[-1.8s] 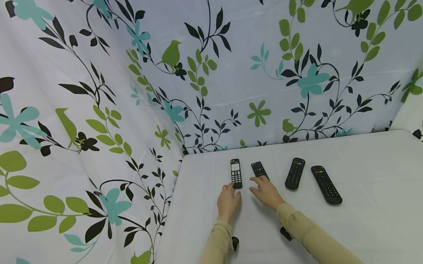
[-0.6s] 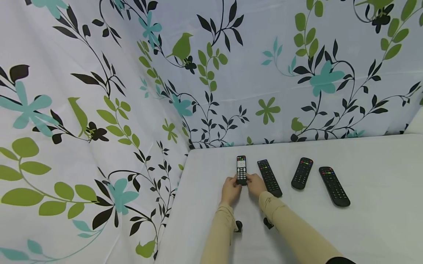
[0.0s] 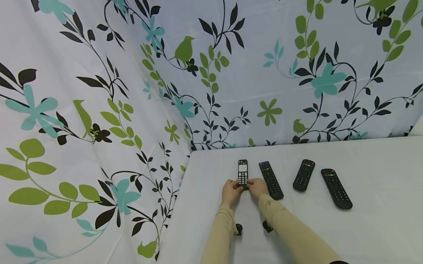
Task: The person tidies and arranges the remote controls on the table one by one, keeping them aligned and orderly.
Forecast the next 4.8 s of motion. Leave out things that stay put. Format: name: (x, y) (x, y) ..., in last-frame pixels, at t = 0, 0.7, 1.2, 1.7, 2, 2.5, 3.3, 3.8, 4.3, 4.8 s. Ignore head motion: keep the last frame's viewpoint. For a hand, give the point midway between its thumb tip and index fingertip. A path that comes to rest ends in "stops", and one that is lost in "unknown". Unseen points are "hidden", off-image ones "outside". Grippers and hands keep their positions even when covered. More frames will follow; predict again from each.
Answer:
small remote with white buttons: (243, 174) (243, 182) (243, 188) (243, 191) (244, 194) stops
left hand: (237, 183) (238, 192) (237, 198) (237, 202) (238, 205) (238, 205) (243, 193) (260, 183) (264, 185) (266, 186)
right hand: (244, 182) (244, 191) (244, 198) (244, 202) (245, 205) (245, 206) (253, 193) (273, 179) (277, 182) (276, 184)

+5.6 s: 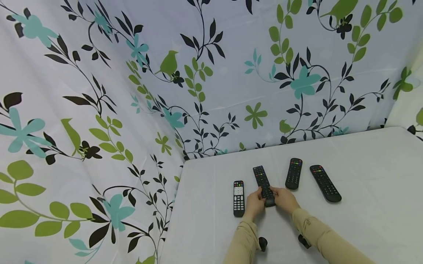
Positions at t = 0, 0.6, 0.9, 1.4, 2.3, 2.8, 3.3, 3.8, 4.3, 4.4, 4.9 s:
long rectangular black remote: (264, 185) (264, 190) stops
left hand: (259, 192) (258, 197) (257, 200) (256, 201) (257, 195) (276, 183) (283, 175) (282, 179) (283, 181) (283, 182) (283, 187)
right hand: (269, 191) (267, 197) (266, 199) (266, 200) (273, 195) (288, 181) (298, 171) (297, 176) (296, 178) stops

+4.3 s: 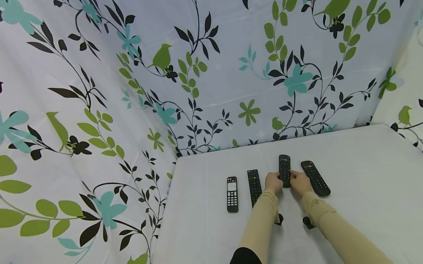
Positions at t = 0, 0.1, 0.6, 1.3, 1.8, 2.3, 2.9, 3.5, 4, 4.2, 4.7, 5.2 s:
short rounded black remote: (284, 171) (284, 171) (283, 174) (281, 178) (280, 182) stops
left hand: (276, 177) (276, 178) (275, 182) (275, 188) (274, 191) (274, 194) (273, 195) (276, 187) (295, 175) (297, 174) (305, 182) (307, 186)
right hand: (288, 174) (288, 174) (287, 177) (285, 181) (284, 185) (284, 188) (284, 188) (287, 182) (307, 168) (314, 166) (318, 172) (316, 176)

